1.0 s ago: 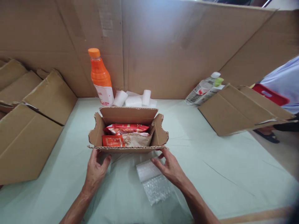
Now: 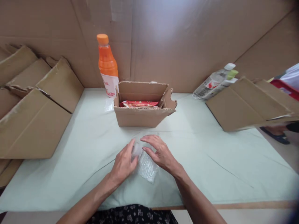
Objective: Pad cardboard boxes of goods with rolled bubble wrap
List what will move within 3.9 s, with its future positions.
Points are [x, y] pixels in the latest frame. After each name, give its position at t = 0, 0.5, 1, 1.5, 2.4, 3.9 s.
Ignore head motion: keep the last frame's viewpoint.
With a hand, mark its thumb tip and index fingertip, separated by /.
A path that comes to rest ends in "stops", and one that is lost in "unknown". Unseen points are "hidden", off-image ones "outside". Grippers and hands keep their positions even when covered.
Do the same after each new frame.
bubble wrap piece: [146, 159] [135, 162] [140, 162] [141, 154] [138, 156] [139, 158]
flat bubble wrap strip: [109, 105] [109, 105] [109, 105] [109, 105] [95, 110] [95, 115]
left hand: [136, 157]/[134, 139] [114, 152]/[113, 135] [106, 156]/[115, 151] [100, 127]/[104, 121] [80, 118]/[77, 114] [103, 153]/[101, 150]
right hand: [146, 148]/[141, 141] [140, 157]/[137, 155] [158, 150]/[159, 155] [164, 137]/[165, 132] [160, 142]/[161, 136] [168, 153]/[167, 147]

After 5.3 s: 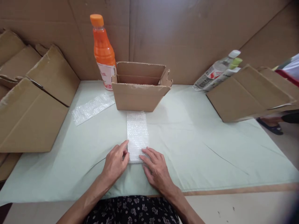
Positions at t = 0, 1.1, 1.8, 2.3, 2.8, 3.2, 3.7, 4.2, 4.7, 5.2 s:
cardboard box with red and white snack bags: [139, 88] [139, 88] [139, 88] [144, 82] [129, 113] [125, 110] [129, 115] [172, 128] [286, 163] [286, 161]
bubble wrap piece: [137, 138] [137, 146] [136, 162] [156, 147] [158, 107] [127, 129] [132, 127] [167, 137] hidden hidden
left hand: [125, 153]/[129, 142] [127, 152]/[127, 142] [133, 165]/[128, 143] [125, 89]/[133, 86] [109, 137]/[119, 136] [109, 137]/[119, 135] [109, 139]/[102, 129] [142, 140]/[137, 126] [225, 153]/[216, 127] [215, 170]/[228, 159]
right hand: [147, 163]/[140, 158] [144, 162]/[140, 154] [139, 165]/[138, 149] [160, 141]/[158, 142] [168, 97]/[167, 95] [128, 120]/[129, 126] [155, 133]/[155, 124] [182, 147]/[182, 150] [262, 183]/[270, 187] [275, 179]/[297, 178]

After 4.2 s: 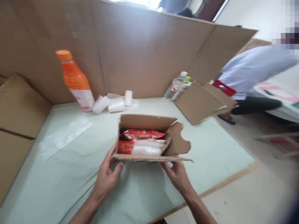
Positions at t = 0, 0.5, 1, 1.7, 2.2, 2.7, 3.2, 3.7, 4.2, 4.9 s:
cardboard box with red and white snack bags: [149, 141] [229, 153] [230, 151] [236, 139] hidden hidden hidden hidden [224, 134] [224, 134]
flat bubble wrap strip: [66, 137] [66, 137] [66, 137] [66, 137] [66, 137] [66, 137] [66, 137] [85, 125] [104, 132] [113, 123]
cardboard box with red snack bags: [12, 165] [12, 165] [12, 165] [12, 165] [12, 165] [12, 165] outside outside outside [85, 181]
left hand: [122, 160]/[117, 145] [195, 154]/[185, 131] [192, 171]/[200, 159] [174, 190]/[186, 181] [166, 195]/[177, 187] [113, 178]/[118, 168] outside unknown
right hand: [161, 158]/[162, 159] [225, 175]/[232, 176] [232, 168]/[244, 163] [237, 154]/[258, 155] unknown

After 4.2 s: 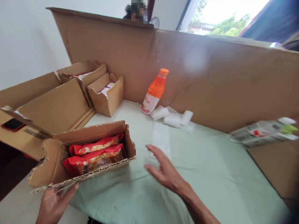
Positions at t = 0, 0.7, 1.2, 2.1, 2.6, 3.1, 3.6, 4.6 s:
flat bubble wrap strip: [160, 142] [163, 136] [197, 156] stops
cardboard box with red snack bags: [86, 157] [134, 174] [145, 175] [174, 147] stops
left hand: [78, 180]/[75, 175] [109, 189]/[111, 188] [119, 189]/[115, 194] [140, 165]/[138, 150] [139, 166]/[140, 154] stops
right hand: [150, 164]/[148, 146] [168, 157]/[163, 150] [183, 199]/[180, 172] [187, 187]/[183, 177] stops

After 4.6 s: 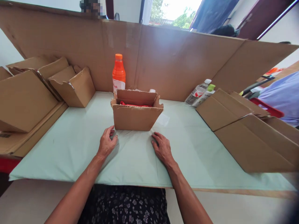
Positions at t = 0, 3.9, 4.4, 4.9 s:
cardboard box with red snack bags: [136, 111] [130, 118] [132, 115] [132, 115]
long bubble wrap sheet: hidden [182, 124] [139, 146] [155, 147]
bubble wrap sheet: hidden [188, 118] [172, 141] [196, 133]
left hand: [115, 136]/[114, 127] [118, 133]/[113, 130] [129, 151]/[121, 138] [125, 147]/[126, 139]
right hand: [153, 141]/[151, 136] [189, 130]/[189, 128] [162, 156]/[160, 149] [196, 142]/[194, 139]

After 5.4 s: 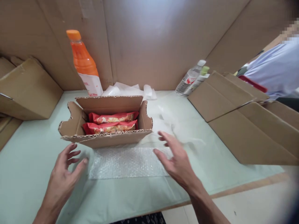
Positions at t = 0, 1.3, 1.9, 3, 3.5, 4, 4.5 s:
long bubble wrap sheet: [128, 163] [125, 161] [115, 164] [79, 135] [79, 135] [79, 135] [84, 150]
bubble wrap sheet: [174, 124] [162, 134] [162, 129] [114, 152] [115, 164] [111, 164] [105, 161]
left hand: [86, 159]/[76, 145] [91, 156]/[91, 150] [82, 143]/[83, 129] [91, 159]/[94, 146] [99, 157]/[98, 146] [95, 152]/[80, 137] [110, 203]/[110, 177]
right hand: [157, 148]/[159, 131] [163, 131]/[164, 127] [159, 130]/[160, 127] [133, 167]/[124, 166] [137, 168]/[135, 157] [145, 180]/[135, 177] [126, 174]/[122, 177]

